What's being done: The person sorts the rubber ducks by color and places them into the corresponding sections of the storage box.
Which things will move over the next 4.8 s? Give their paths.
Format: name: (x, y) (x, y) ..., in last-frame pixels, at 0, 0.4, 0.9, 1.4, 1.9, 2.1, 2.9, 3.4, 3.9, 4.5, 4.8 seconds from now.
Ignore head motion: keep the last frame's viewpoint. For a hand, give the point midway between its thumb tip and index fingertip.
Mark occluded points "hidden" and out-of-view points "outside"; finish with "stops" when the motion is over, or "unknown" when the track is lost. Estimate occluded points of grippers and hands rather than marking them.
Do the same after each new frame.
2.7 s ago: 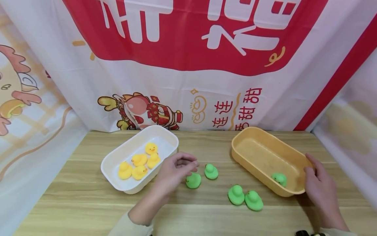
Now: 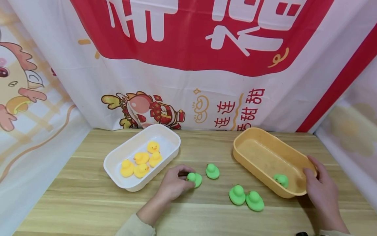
green rubber duck: (195, 180) (195, 180) (195, 179) (195, 175) (208, 163) (213, 158) (251, 152) (265, 160) (265, 163) (271, 164) (269, 163)
left hand: (192, 178) (193, 177) (192, 178) (191, 173) (204, 161) (210, 155) (247, 150) (262, 159) (262, 162) (268, 163) (265, 162)

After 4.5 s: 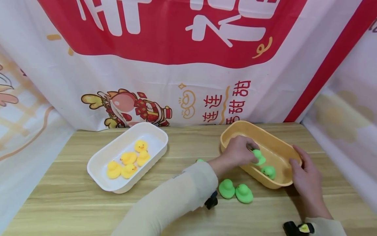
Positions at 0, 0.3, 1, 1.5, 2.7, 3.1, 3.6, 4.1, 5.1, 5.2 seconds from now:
green rubber duck: (200, 161) (200, 161) (200, 161) (200, 161) (200, 161) (200, 161) (200, 161) (200, 161) (200, 161) (193, 169)
left hand: (256, 156) (253, 155) (250, 156) (251, 158) (256, 154) (256, 151) (253, 146) (235, 161) (199, 163) (199, 164)

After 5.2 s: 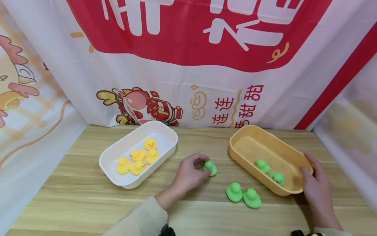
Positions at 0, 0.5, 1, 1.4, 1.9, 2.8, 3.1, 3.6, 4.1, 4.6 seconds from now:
green rubber duck: (210, 168) (211, 168) (210, 168) (210, 168) (210, 168) (210, 167) (210, 167) (211, 165) (226, 143) (237, 140)
left hand: (208, 165) (208, 165) (207, 165) (206, 165) (206, 165) (206, 165) (207, 166) (208, 162) (221, 141) (233, 137)

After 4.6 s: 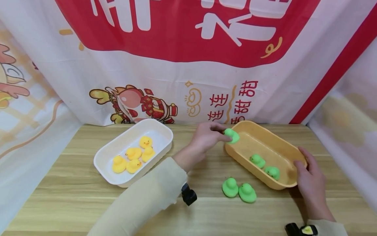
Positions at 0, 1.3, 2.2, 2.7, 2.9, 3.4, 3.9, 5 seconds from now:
green rubber duck: (232, 136) (245, 151) stops
left hand: (228, 134) (239, 149) (244, 148) (249, 143) (252, 140) (253, 140) (241, 152) (225, 167)

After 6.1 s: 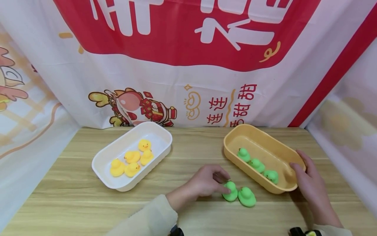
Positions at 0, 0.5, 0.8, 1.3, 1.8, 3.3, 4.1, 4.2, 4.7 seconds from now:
green rubber duck: (230, 191) (230, 191) (231, 191) (231, 191) (231, 192) (246, 174) (274, 160) (277, 160) (277, 161)
left hand: (227, 186) (230, 189) (230, 189) (229, 189) (231, 190) (243, 173) (272, 159) (274, 159) (275, 161)

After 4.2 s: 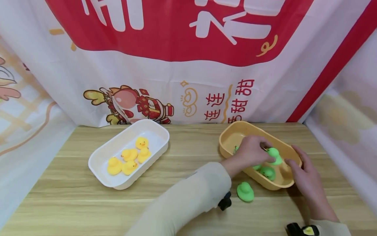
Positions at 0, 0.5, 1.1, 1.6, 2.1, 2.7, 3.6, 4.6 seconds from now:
left hand: (272, 155) (273, 157) (270, 159) (267, 161) (265, 159) (271, 157) (275, 145) (256, 155)

